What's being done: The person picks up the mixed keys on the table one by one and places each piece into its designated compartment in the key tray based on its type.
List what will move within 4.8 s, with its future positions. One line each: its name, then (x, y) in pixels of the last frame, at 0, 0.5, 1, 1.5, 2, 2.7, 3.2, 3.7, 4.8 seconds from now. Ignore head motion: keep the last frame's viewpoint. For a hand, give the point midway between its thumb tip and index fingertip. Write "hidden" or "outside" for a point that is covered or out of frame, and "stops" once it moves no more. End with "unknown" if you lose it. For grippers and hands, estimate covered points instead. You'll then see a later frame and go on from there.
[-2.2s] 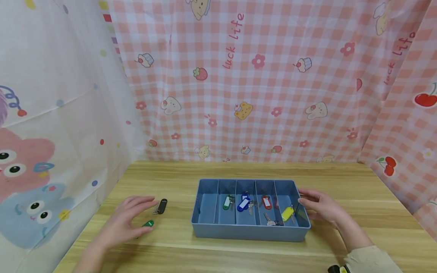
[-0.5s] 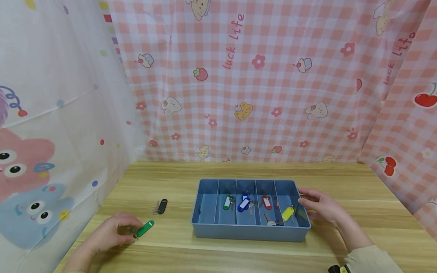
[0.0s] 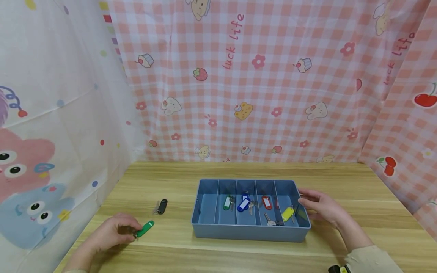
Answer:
key with green tag: (144, 229) (146, 230) (149, 230) (150, 222) (153, 223) (168, 213) (181, 206) (195, 201) (221, 202)
left hand: (142, 230) (143, 232) (143, 229) (147, 220) (152, 214) (167, 204) (180, 197) (194, 190) (221, 190)

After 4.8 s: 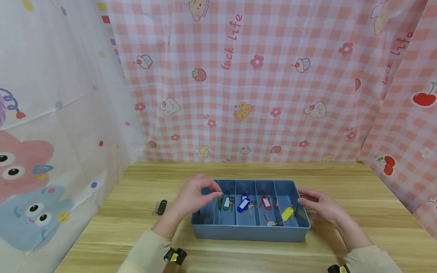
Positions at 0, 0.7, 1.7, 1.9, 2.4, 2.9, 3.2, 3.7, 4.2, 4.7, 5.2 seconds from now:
key with green tag: (221, 202) (226, 204) (229, 208) stops
left hand: (220, 191) (224, 193) (213, 194) (208, 194) (194, 192) (181, 191) (176, 194) (168, 198) (163, 203) stops

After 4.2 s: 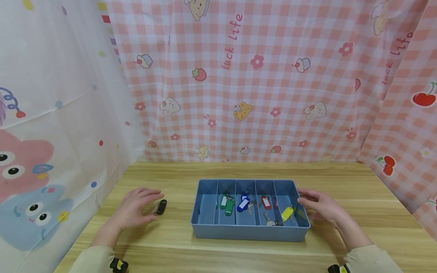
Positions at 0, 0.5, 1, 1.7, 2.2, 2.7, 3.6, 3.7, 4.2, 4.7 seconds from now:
key with black tag: (161, 207) (161, 208) (161, 207) (161, 208) (162, 208) (164, 208) (179, 205) (179, 206) (188, 194) (199, 187)
left hand: (163, 203) (162, 206) (163, 206) (161, 208) (161, 210) (162, 209) (178, 196) (179, 194) (187, 184) (197, 178)

